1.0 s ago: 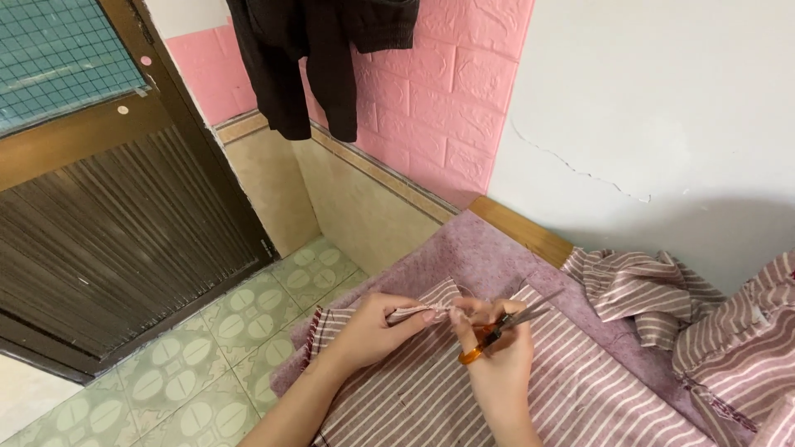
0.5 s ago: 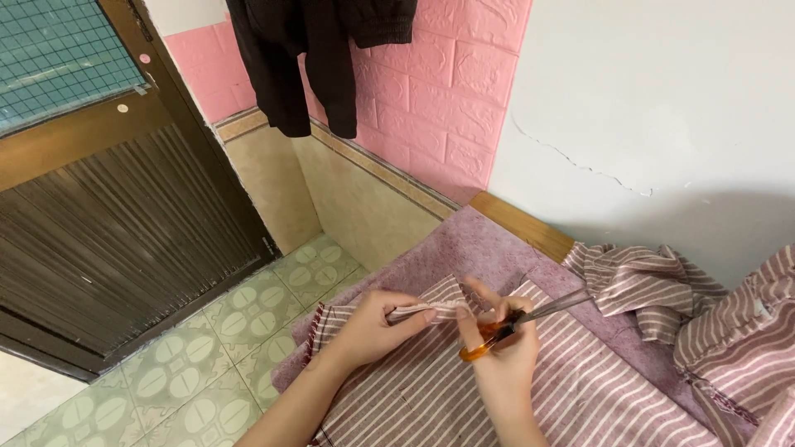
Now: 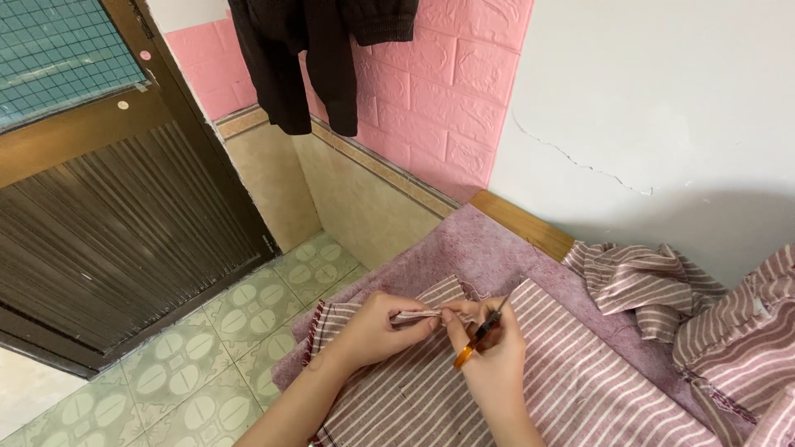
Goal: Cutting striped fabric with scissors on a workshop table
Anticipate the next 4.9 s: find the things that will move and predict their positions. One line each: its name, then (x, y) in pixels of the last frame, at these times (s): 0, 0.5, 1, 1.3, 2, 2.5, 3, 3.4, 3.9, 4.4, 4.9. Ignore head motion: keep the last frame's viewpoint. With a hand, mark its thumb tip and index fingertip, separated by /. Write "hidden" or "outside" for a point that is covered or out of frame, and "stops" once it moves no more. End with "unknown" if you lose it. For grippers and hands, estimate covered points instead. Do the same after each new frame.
orange-handled scissors: (486, 328) (500, 327) (508, 330) (502, 327) (519, 317) (516, 321) (509, 323) (510, 323) (516, 321) (513, 324) (531, 326)
folded striped fabric strip: (420, 315) (422, 313) (420, 310) (418, 310) (433, 303) (431, 304) (425, 301) (421, 303) (428, 303) stops
left hand: (436, 323)/(424, 339) (435, 319)/(439, 323) (432, 317)/(439, 318) (433, 319)/(431, 325) (427, 309)/(442, 300) (428, 310)/(436, 303) (421, 294)/(428, 292) (409, 280)/(420, 281) (422, 307)/(427, 310) (425, 319)/(431, 314) (426, 318)/(429, 314)
right hand: (449, 314)/(477, 327) (460, 309)/(487, 323) (475, 305)/(501, 326) (447, 315)/(487, 319) (469, 303)/(503, 315) (467, 306)/(500, 315) (458, 312)/(489, 320) (459, 310)/(488, 321) (467, 307)/(500, 319) (465, 309)/(496, 321) (485, 302)/(516, 324)

